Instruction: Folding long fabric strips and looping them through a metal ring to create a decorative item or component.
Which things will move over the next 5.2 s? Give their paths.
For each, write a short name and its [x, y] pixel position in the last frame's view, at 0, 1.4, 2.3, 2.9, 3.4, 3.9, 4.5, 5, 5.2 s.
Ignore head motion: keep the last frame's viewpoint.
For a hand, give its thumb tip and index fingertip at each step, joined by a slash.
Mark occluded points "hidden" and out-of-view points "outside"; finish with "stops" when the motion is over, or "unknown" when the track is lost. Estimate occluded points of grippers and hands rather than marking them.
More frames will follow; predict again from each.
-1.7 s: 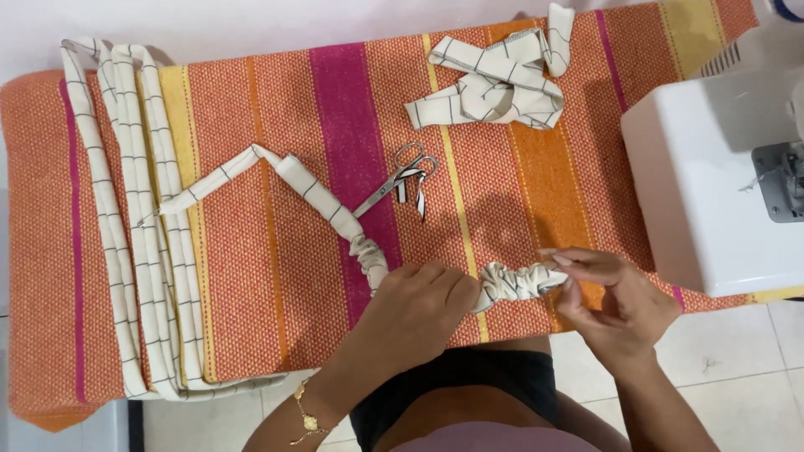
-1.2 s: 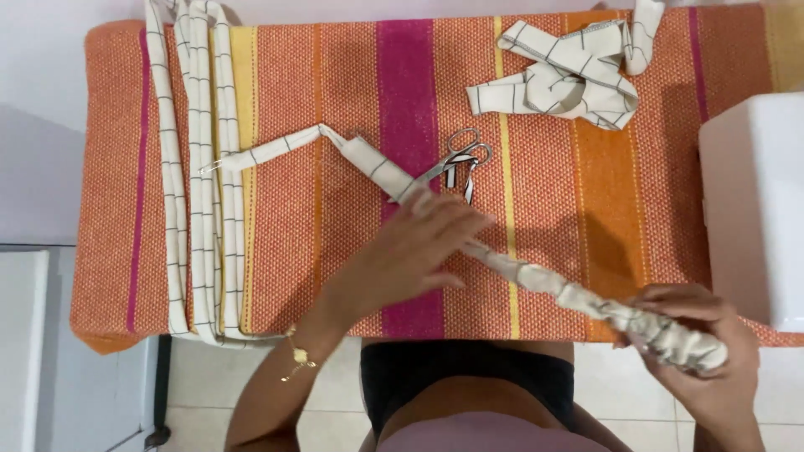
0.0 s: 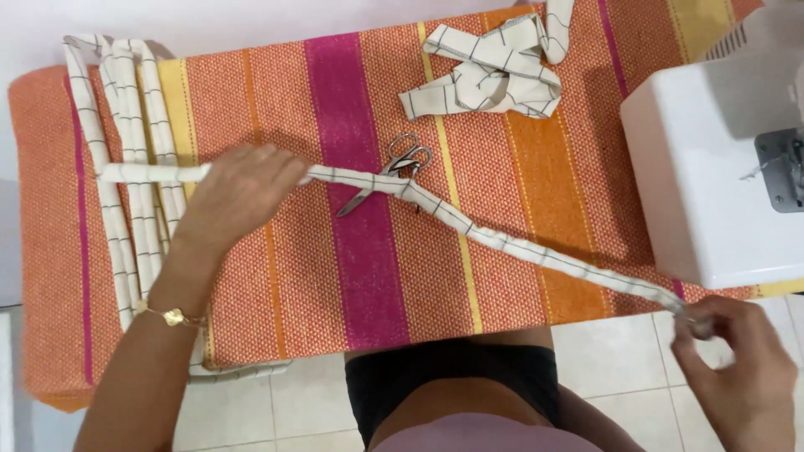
narrow cream checked fabric tube: [421, 197] [369, 210] [367, 205] [362, 217] [372, 192] [419, 220] [331, 205] [445, 260] [379, 242]
left hand: [276, 171]/[295, 166] [513, 301]/[524, 283] [483, 274]/[521, 262] [486, 284]/[495, 245] [172, 186]/[174, 172] [197, 210]/[199, 207] outside [403, 267]/[397, 272] [317, 229]/[312, 230]
right hand: [685, 336]/[711, 319] [575, 299]/[590, 290] [556, 272]/[561, 265] [587, 294]/[599, 283] [471, 235]/[482, 190] [309, 229]/[309, 218] [631, 262]/[604, 209] [522, 269]/[513, 235] [573, 275]/[562, 255]

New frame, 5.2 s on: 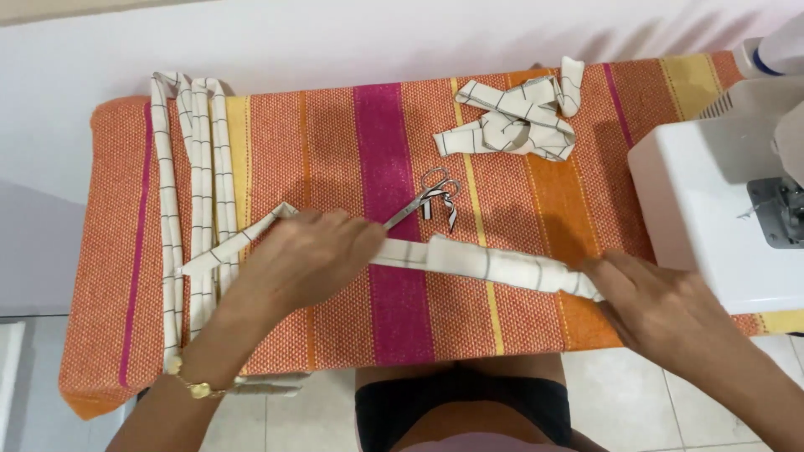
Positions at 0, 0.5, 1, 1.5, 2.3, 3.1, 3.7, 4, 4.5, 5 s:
narrow cream checked fabric tube: [421, 256] [412, 253] [409, 232] [362, 206] [366, 298] [245, 243] [263, 242] [254, 249] stops
left hand: [367, 242]/[362, 243] [266, 190]/[258, 211] [215, 187]/[222, 178] [494, 252]/[497, 246] [297, 277]/[334, 277] [360, 278]/[396, 210] [508, 303]/[513, 295] [423, 286]/[438, 284] [430, 297]/[425, 302] [405, 282]/[438, 280]
right hand: [597, 295]/[586, 275] [707, 338]/[683, 323] [709, 350]/[693, 322] [503, 292]/[522, 240] [611, 319]/[597, 317] [601, 311]/[583, 284] [511, 357]/[522, 269] [612, 310]/[602, 286] [604, 265]/[586, 266] [571, 313]/[569, 319]

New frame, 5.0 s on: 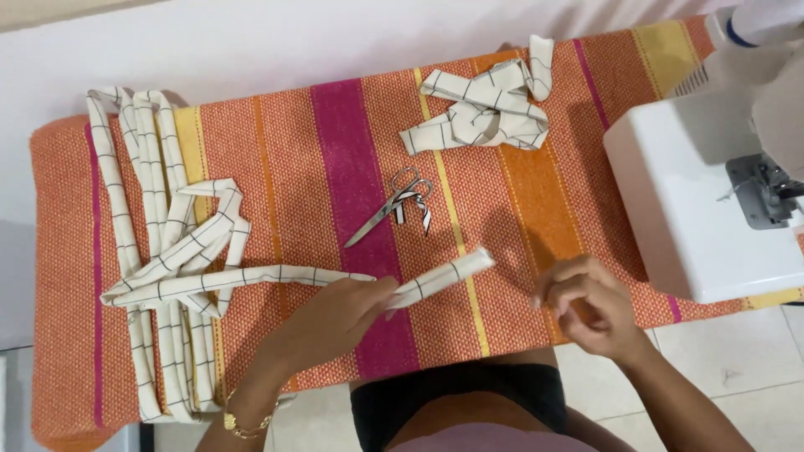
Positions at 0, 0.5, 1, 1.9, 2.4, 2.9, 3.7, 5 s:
narrow cream checked fabric tube: [207, 281] [208, 277] [200, 278] [473, 232] [475, 189] [524, 208] [535, 214] [545, 200]
left hand: [377, 300]/[413, 293] [402, 323]/[437, 317] [450, 328]/[471, 329] [377, 280]/[378, 285] [399, 289]/[401, 284] [255, 308]/[262, 325] [411, 289]/[425, 271] [457, 303]/[466, 298]
right hand: [553, 313]/[552, 319] [479, 316]/[474, 317] [463, 318]/[444, 285] [631, 201]/[618, 223] [396, 285]/[372, 190] [642, 158]/[638, 114] [466, 285]/[437, 243] [487, 301]/[494, 296]

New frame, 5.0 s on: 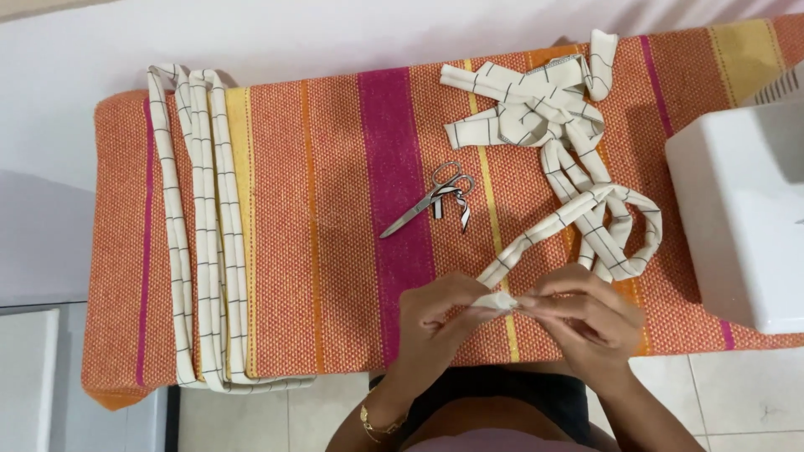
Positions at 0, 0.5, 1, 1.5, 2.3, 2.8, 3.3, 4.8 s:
left hand: [496, 306]/[505, 301] [499, 309]/[497, 303] [505, 311]/[502, 299] [506, 304]/[502, 288] [513, 316]/[511, 307] [504, 316]/[508, 298] [495, 312]/[497, 296] [514, 301]/[517, 314]
right hand: [524, 307]/[533, 302] [518, 309]/[534, 310] [503, 343]/[530, 307] [504, 337]/[521, 316] [536, 357]/[545, 346] [551, 329]/[554, 299] [586, 305]/[584, 288] [511, 321]/[523, 301]

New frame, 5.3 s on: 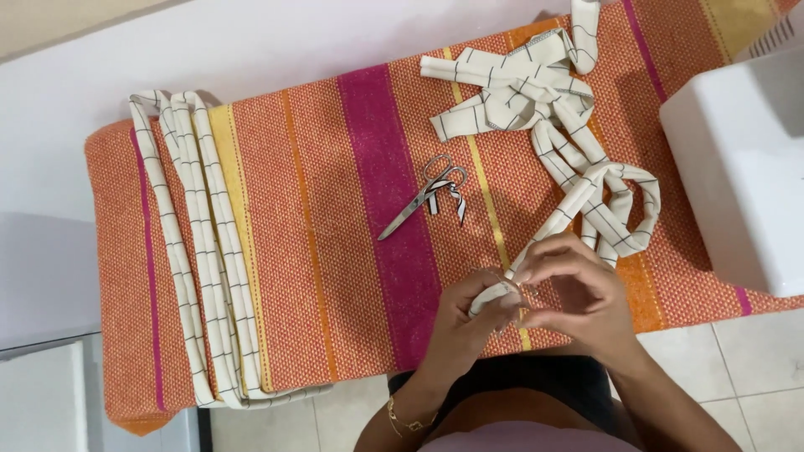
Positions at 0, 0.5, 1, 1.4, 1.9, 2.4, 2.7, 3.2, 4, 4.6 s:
narrow cream checked fabric tube: [590, 188] [590, 186] [608, 190] [621, 181] [632, 173] [628, 167] [625, 166] [625, 166] [629, 163] [541, 217]
small metal safety pin: [520, 301] [524, 295] [536, 300] [541, 303] [557, 316] [557, 312] [560, 314] [554, 309] [626, 281] hidden
left hand: [519, 299]/[521, 309] [513, 295]/[514, 290] [522, 301]/[541, 289] [528, 306]/[519, 291] [548, 331]/[540, 315] [550, 311]/[552, 327] [540, 302]/[544, 304] [544, 308]/[543, 305] [415, 293]/[392, 275] unknown
right hand: [520, 326]/[527, 280] [537, 309]/[544, 287] [546, 307]/[583, 326] [548, 315]/[544, 307] [562, 317]/[562, 317] [566, 317]/[570, 306] [566, 319]/[567, 309] [565, 313]/[569, 308] [632, 292]/[635, 282] [631, 236]/[627, 217]

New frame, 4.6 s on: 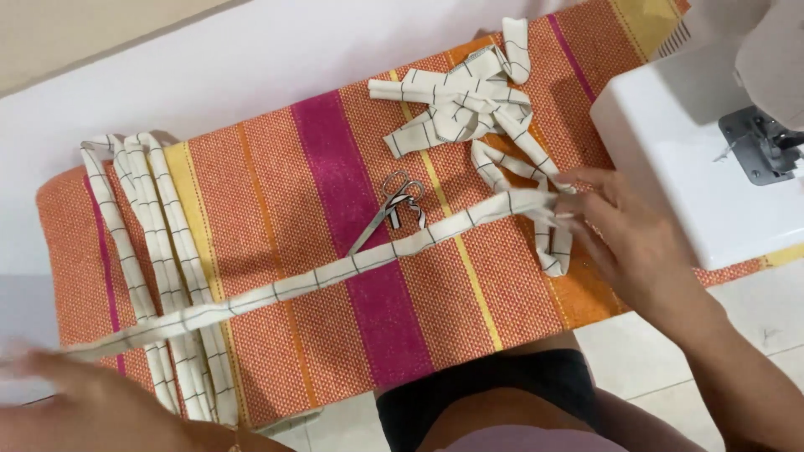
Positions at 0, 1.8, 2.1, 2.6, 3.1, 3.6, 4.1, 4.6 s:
narrow cream checked fabric tube: [471, 217] [49, 348] [125, 306] stops
flat cream checked fabric strip: [462, 107] [462, 107] [462, 107] [456, 129] [538, 255] [464, 236] [535, 242] [486, 234]
small metal safety pin: hidden hidden hidden hidden hidden hidden [576, 276] [497, 188]
right hand: [562, 225]/[555, 209] [8, 112]/outside [333, 178]/[306, 158] [449, 157]/[441, 147] outside [599, 163]/[603, 131] [583, 280]/[589, 276] [513, 186]/[514, 181]

